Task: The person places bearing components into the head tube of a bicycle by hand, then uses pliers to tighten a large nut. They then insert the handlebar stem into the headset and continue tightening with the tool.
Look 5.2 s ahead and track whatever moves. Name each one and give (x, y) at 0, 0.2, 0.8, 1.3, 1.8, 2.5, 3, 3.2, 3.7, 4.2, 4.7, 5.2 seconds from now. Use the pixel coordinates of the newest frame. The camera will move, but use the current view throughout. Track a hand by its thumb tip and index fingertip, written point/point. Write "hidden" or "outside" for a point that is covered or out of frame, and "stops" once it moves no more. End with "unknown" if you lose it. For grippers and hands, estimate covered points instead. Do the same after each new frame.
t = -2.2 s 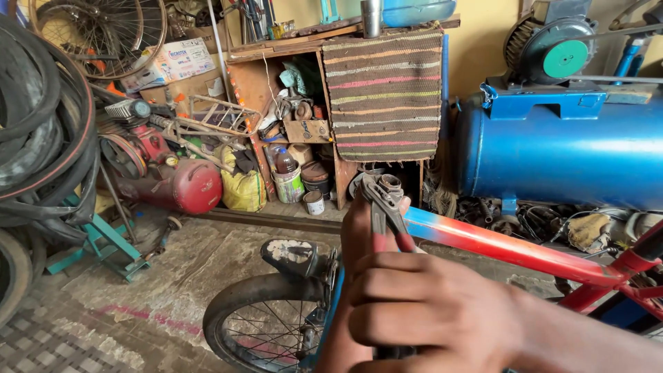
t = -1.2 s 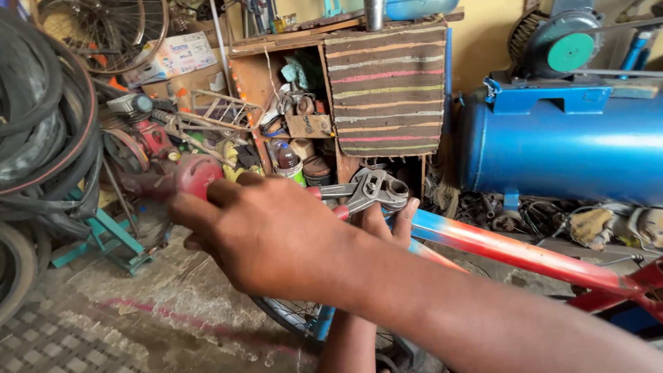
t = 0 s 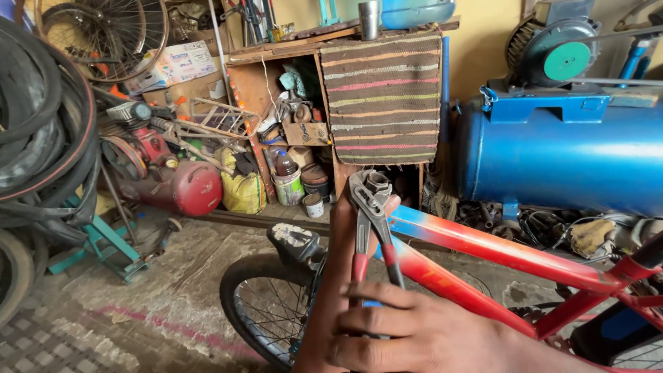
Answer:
red-handled groove-joint pliers: (373, 249) (380, 257) (400, 243) (391, 250) (444, 213) (433, 182) (424, 177) (427, 180) (437, 186) (445, 191) (446, 206) (420, 172)
red and blue bicycle: (445, 278) (447, 278) (449, 270) (427, 276) (429, 277) (430, 283) (423, 282) (429, 286) (432, 288) (435, 280) (436, 283) (420, 272)
large metal headset nut: (378, 181) (379, 182) (385, 180) (376, 186) (382, 186) (387, 183) (391, 183) (392, 185) (393, 184) (389, 179) stops
left hand: (394, 201)/(382, 189) (394, 200)/(383, 178) (377, 207)/(376, 180) (358, 186)/(371, 182) (377, 193)/(377, 174) (396, 202)/(372, 179) (394, 205)/(373, 186) (397, 207)/(373, 190) (397, 202)/(366, 180) (397, 196)/(365, 176) (393, 197)/(363, 174) (389, 197)/(360, 179)
right hand: outside/(336, 353) (389, 364)/(361, 349) outside/(426, 366) (472, 280)/(439, 220) (462, 288)/(459, 269) (452, 202)/(431, 181) (446, 199)/(422, 176) (449, 197)/(428, 177) (451, 197)/(447, 176) (462, 206)/(468, 198) (476, 245)/(476, 208) (429, 183)/(423, 166)

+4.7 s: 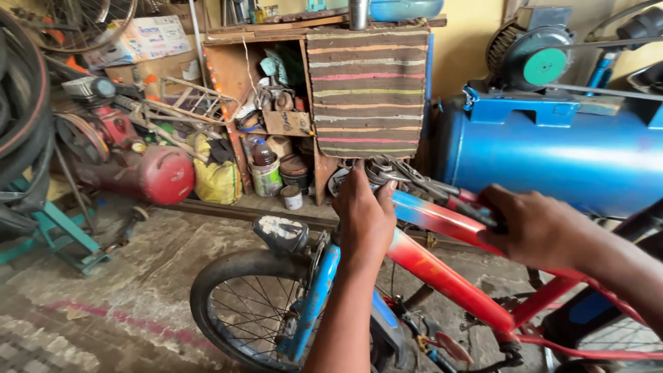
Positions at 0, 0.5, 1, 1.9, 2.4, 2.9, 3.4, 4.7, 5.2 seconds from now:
red-handled groove-joint pliers: (445, 194) (416, 161) (439, 189) (421, 161) (443, 199) (421, 162) (443, 175) (452, 193) (444, 172)
red and blue bicycle: (435, 271) (420, 260) (431, 260) (426, 256) (436, 262) (438, 259) (437, 260) (439, 259) (442, 262)
right hand: (476, 233)/(475, 197) (424, 172)/(419, 154) (462, 220)/(474, 212) (441, 176)/(438, 157) (481, 248)/(498, 225) (440, 175)/(429, 143) (482, 193)/(474, 177) (489, 224)/(494, 205) (471, 192)/(469, 159)

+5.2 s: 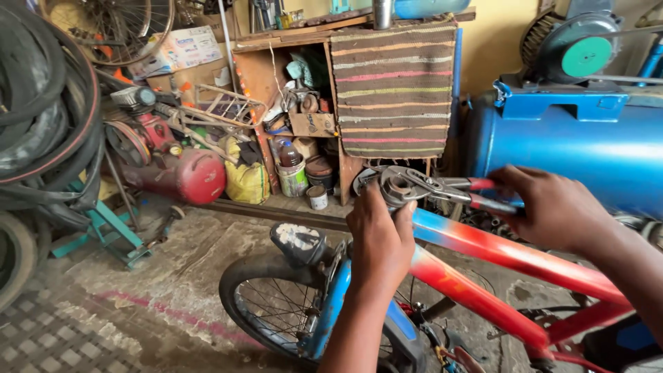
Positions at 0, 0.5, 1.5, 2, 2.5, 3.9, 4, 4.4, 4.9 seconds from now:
red-handled groove-joint pliers: (464, 191) (447, 179) (442, 170) (447, 182) (453, 180) (440, 161) (446, 160) (448, 159) (483, 150)
red and blue bicycle: (461, 290) (458, 288) (452, 275) (450, 275) (460, 277) (447, 252) (444, 243) (449, 241) (459, 237)
large metal headset nut: (399, 184) (388, 181) (390, 178) (388, 183) (398, 185) (386, 156) (386, 154) (392, 147) (426, 165)
left hand: (412, 204)/(380, 178) (409, 203)/(376, 180) (407, 195)/(392, 183) (410, 195)/(396, 189) (414, 198)/(398, 188) (419, 296)/(398, 281) (417, 294)/(397, 279) (419, 295)/(398, 282) (420, 305)/(399, 290)
right hand: (494, 214)/(492, 177) (469, 194)/(462, 176) (467, 180)/(451, 149) (468, 197)/(459, 175) (475, 191)/(466, 155) (454, 171)/(457, 164) (456, 171)/(461, 167) (468, 178)/(468, 161) (488, 190)/(492, 198)

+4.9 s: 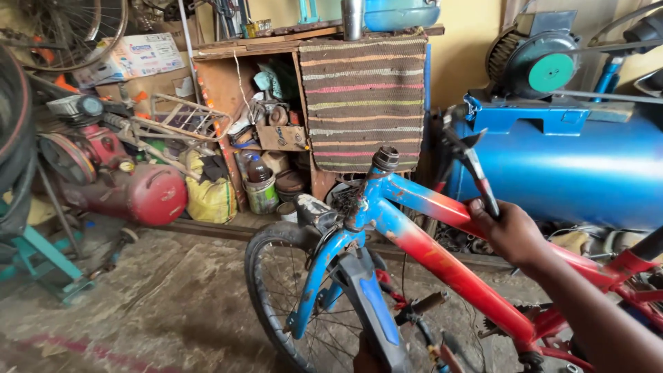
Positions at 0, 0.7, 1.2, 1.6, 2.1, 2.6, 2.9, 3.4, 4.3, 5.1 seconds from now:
red-handled groove-joint pliers: (464, 166) (455, 195) (474, 200) (513, 209) (502, 206) (488, 205) (491, 203) (478, 210) (467, 226) (469, 229)
red and blue bicycle: (440, 259) (434, 285) (452, 297) (467, 297) (464, 291) (461, 282) (462, 285) (445, 293) (447, 308) (439, 317)
left hand: (401, 336)/(377, 318) (334, 309)/(291, 275) (346, 318)/(294, 278) (327, 302)/(290, 242) (327, 285)/(315, 241) (315, 296)/(322, 251) (304, 318)/(293, 273) (267, 342)/(241, 297) outside/(232, 335) (268, 284)/(223, 248)
right hand: (471, 208)/(475, 216) (459, 230)/(459, 232) (476, 240)/(476, 240) (505, 245)/(504, 242) (495, 243)/(496, 232) (492, 243)/(499, 234) (489, 238)/(494, 227) (482, 250)/(487, 242) (474, 262)/(483, 243) (477, 271)/(488, 245)

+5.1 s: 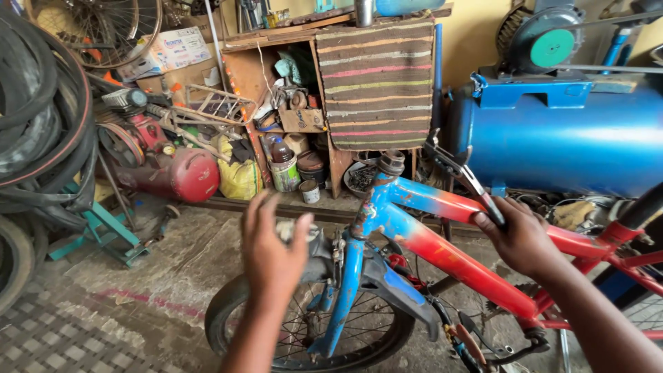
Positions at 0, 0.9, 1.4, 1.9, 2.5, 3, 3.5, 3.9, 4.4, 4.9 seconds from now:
red-handled groove-joint pliers: (471, 184) (522, 139) (474, 208) (457, 207) (452, 210) (452, 207) (448, 208) (459, 196) (446, 188) (436, 180)
red and blue bicycle: (445, 255) (459, 263) (463, 269) (458, 274) (462, 274) (458, 272) (460, 279) (457, 273) (449, 270) (443, 266)
left hand: (314, 225)/(279, 200) (428, 171)/(396, 158) (415, 182)/(394, 165) (408, 183)/(393, 171) (411, 184)/(391, 170) (412, 182)/(383, 159) (414, 183)/(392, 167) (411, 183)/(389, 161) (404, 183)/(391, 170) (403, 184)/(390, 174)
right hand: (476, 217)/(488, 198) (527, 195)/(528, 173) (514, 265)/(490, 216) (493, 267)/(472, 217) (494, 265)/(460, 212) (476, 258)/(479, 230) (506, 255)/(467, 199) (516, 237)/(467, 177) (484, 210)/(457, 170) (474, 205)/(445, 158)

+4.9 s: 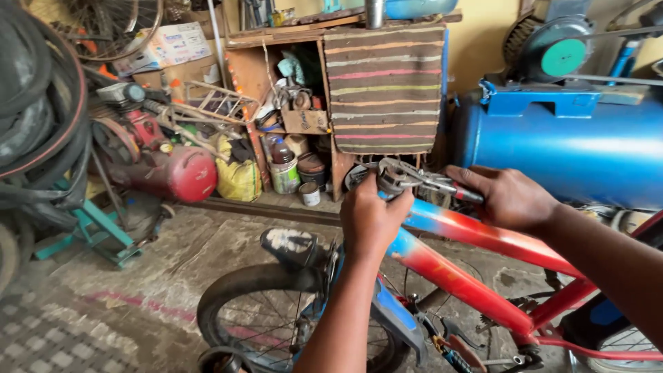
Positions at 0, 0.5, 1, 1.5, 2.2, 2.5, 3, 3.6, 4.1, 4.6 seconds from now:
red-handled groove-joint pliers: (440, 185) (465, 192) (462, 221) (450, 223) (454, 219) (452, 223) (466, 212) (468, 214) (467, 198) (461, 189)
large metal headset nut: (393, 174) (399, 171) (398, 173) (400, 173) (402, 175) (401, 172) (410, 174) stops
left hand: (409, 190)/(395, 179) (414, 187)/(396, 176) (416, 194)/(395, 172) (403, 195)/(397, 165) (410, 191)/(392, 163) (407, 189)/(396, 167) (420, 193)/(390, 162) (420, 192)/(390, 163) (422, 192)/(393, 168) (417, 192)/(391, 176)
right hand: (479, 212)/(450, 163) (492, 225)/(477, 198) (500, 290)/(467, 222) (477, 291)/(454, 221) (488, 273)/(462, 228) (488, 285)/(465, 244) (510, 256)/(474, 219) (507, 256)/(470, 221) (490, 225)/(472, 197) (482, 204)/(478, 178)

